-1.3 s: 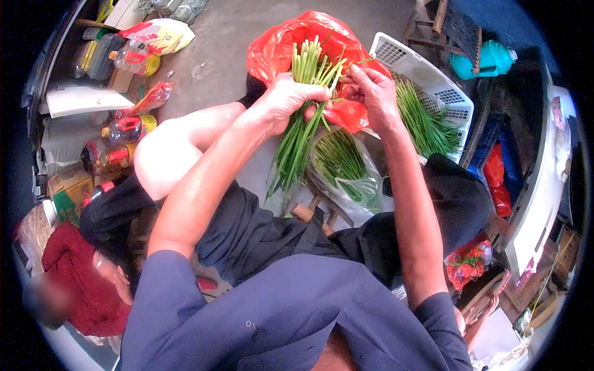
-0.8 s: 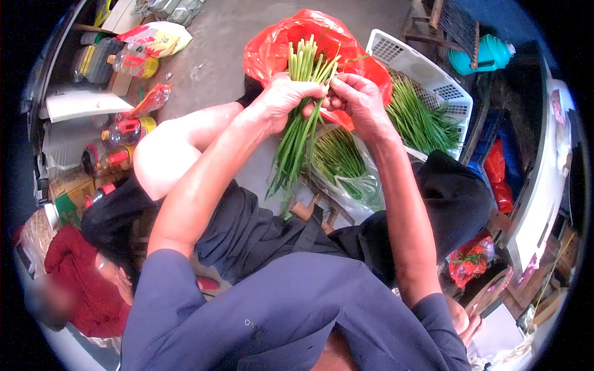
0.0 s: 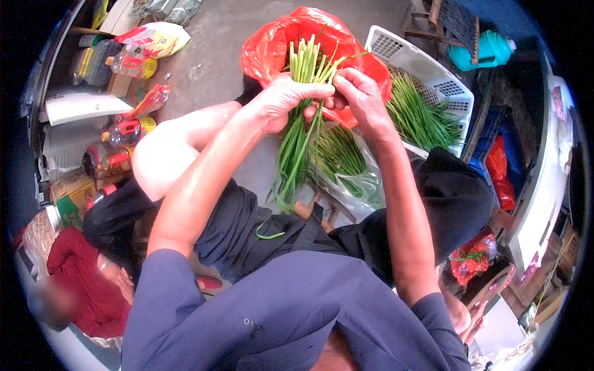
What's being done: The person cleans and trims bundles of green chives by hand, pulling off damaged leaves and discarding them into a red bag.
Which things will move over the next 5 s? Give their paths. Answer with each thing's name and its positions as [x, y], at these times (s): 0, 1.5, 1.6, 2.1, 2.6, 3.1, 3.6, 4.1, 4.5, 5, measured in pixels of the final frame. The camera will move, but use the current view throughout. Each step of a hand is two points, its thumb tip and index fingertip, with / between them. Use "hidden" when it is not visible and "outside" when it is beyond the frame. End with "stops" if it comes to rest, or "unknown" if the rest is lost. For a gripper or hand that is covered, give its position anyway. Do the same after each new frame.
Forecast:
bunch of green chives: [299, 115] [298, 117] [299, 117] [299, 116] [300, 116] [304, 114] [305, 112] [302, 110] [297, 109] [296, 103]
left hand: [329, 90]/[332, 89] [323, 91]/[325, 88] [324, 93]/[328, 92] [324, 90]/[326, 93] [327, 91]/[330, 92] [329, 87]/[336, 95] [326, 89]/[331, 94] [329, 90]/[325, 90] [320, 81]/[321, 71] [317, 73]/[319, 72]
right hand: [335, 78]/[331, 88] [328, 77]/[325, 90] [331, 78]/[328, 91] [343, 72]/[336, 82] [327, 79]/[326, 89] [342, 69]/[335, 83] [364, 63]/[360, 64] [353, 84]/[352, 101] [346, 147]/[348, 149] [322, 147]/[327, 142]

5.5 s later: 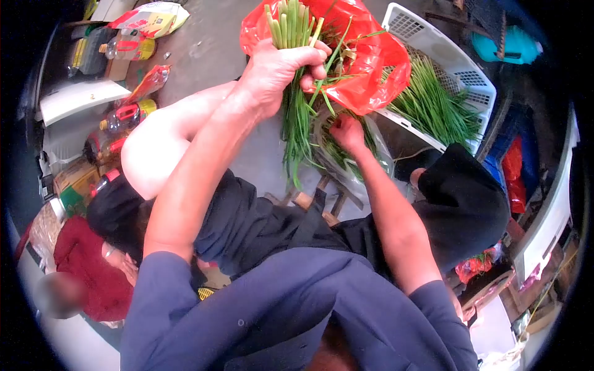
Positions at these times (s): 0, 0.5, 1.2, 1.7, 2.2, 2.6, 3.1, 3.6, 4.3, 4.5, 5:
bunch of green chives: [296, 93] [301, 107] [318, 125] [310, 119] [307, 115] [308, 112] [306, 120] [307, 113] [300, 101] [295, 95] [281, 81]
single chive stalk: hidden [351, 154] [333, 138] [321, 128] [313, 133] [316, 132] [302, 154] [294, 149] hidden hidden hidden
left hand: [322, 55]/[325, 52] [339, 73]/[340, 71] [358, 110]/[356, 101] [350, 98]/[348, 91] [347, 95]/[345, 90] [344, 88]/[342, 85] [349, 98]/[348, 92] [345, 92]/[346, 90] [331, 57]/[335, 60] [325, 47]/[328, 50] [312, 37]/[315, 40]
right hand: [333, 127]/[337, 123] [361, 120]/[361, 122] [384, 77]/[375, 90] [356, 79]/[355, 91] [363, 74]/[354, 91] [375, 64]/[364, 72] [358, 71]/[352, 88] [379, 66]/[365, 72] [339, 125]/[343, 130] [339, 135]/[341, 134] [326, 126]/[332, 123]

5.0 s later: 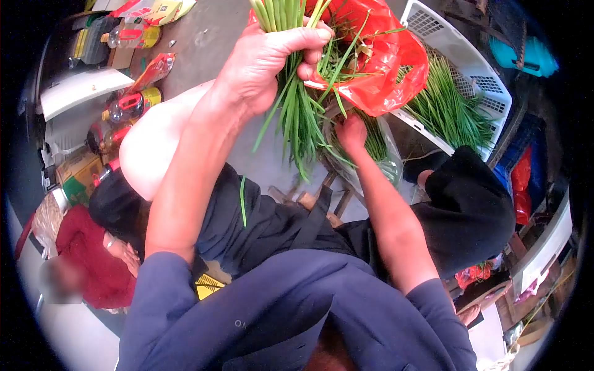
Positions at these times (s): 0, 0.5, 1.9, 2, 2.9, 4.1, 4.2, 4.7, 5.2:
bunch of green chives: [291, 82] [298, 97] [323, 125] [320, 124] [306, 108] [315, 112] [315, 112] [311, 109] [309, 98]
left hand: [329, 34]/[331, 36] [336, 46]/[336, 45] [368, 107]/[367, 95] [365, 105]/[364, 93] [342, 83]/[343, 77] [353, 86]/[356, 83] [352, 85]/[355, 82] [348, 86]/[348, 82] [339, 68]/[344, 66]
right hand: [337, 122]/[343, 119] [353, 136]/[354, 134] [377, 94]/[367, 99] [376, 94]/[368, 100] [393, 48]/[384, 48] [366, 70]/[356, 81] [367, 69]/[357, 82] [391, 55]/[378, 59] [384, 56]/[379, 64]

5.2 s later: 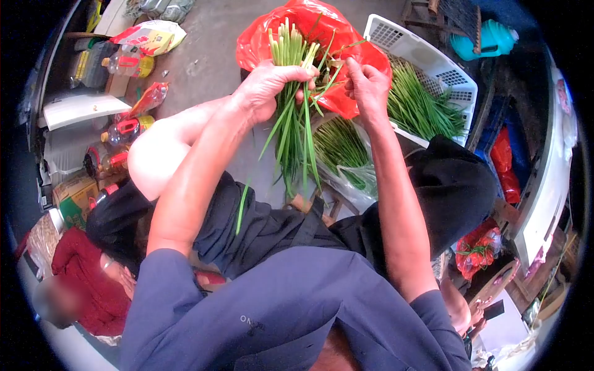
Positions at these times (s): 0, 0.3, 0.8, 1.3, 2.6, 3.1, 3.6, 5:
bunch of green chives: [290, 100] [288, 97] [252, 74] [258, 89] [262, 90] [301, 131] [309, 132] [276, 83]
single chive stalk: hidden hidden hidden hidden hidden [341, 159] [326, 144] hidden
left hand: [310, 73]/[315, 73] [307, 66]/[312, 68] [257, 34]/[266, 32] [260, 36]/[271, 34] [272, 35]/[276, 36] [340, 119]/[341, 113] [344, 123]/[346, 114] [297, 48]/[301, 47]
right hand: [348, 64]/[346, 72] [357, 76]/[351, 72] [292, 82]/[299, 79] [361, 64]/[356, 77] [326, 133]/[327, 131] [347, 108]/[346, 111] [368, 87]/[363, 95] [316, 135]/[319, 131]

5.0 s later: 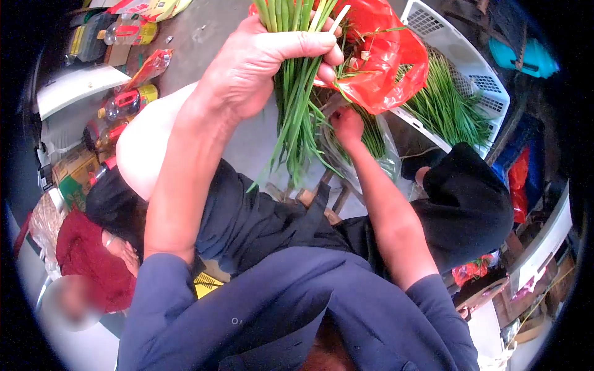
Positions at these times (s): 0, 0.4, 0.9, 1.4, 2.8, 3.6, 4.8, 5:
bunch of green chives: [296, 82] [295, 101] [328, 140] [333, 135] [298, 112] [316, 105] [312, 107] [309, 106]
single chive stalk: hidden hidden [365, 166] [359, 165] [327, 137] [340, 140] [310, 141] [306, 144]
left hand: [332, 38]/[336, 33] [340, 54]/[335, 51] [378, 137]/[380, 122] [378, 129]/[388, 111] [337, 94]/[338, 84] [349, 86]/[349, 75] [346, 85]/[350, 81] [345, 86]/[346, 82]
right hand: [333, 118]/[336, 114] [350, 120]/[353, 118] [403, 102]/[399, 103] [407, 88]/[392, 89] [414, 38]/[403, 40] [362, 66]/[356, 69] [372, 49]/[366, 57] [384, 38]/[377, 39]

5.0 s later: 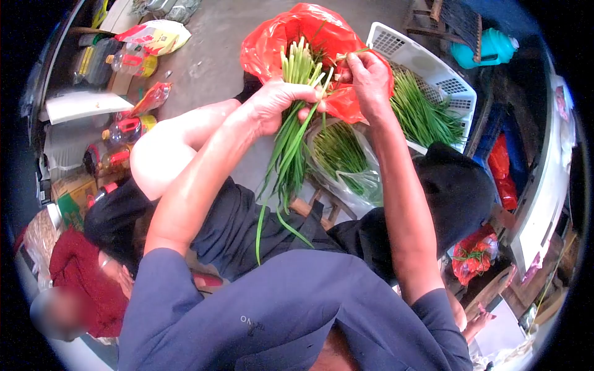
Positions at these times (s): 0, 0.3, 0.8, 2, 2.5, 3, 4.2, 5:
bunch of green chives: [293, 113] [287, 104] [280, 101] [268, 87] [268, 89] [281, 106] [301, 126] [289, 110]
single chive stalk: hidden hidden hidden hidden hidden [339, 170] [309, 141] [301, 122]
left hand: [319, 94]/[320, 92] [309, 73]/[315, 70] [294, 56]/[307, 58] [283, 44]/[293, 48] [288, 44]/[293, 47] [313, 72]/[311, 71] [333, 114]/[333, 102] [316, 96]/[313, 89]
right hand: [348, 57]/[343, 59] [343, 65]/[341, 72] [340, 151]/[346, 151] [324, 152]/[327, 146] [322, 145]/[329, 143] [345, 134]/[348, 137] [342, 108]/[339, 114] [362, 47]/[359, 47]

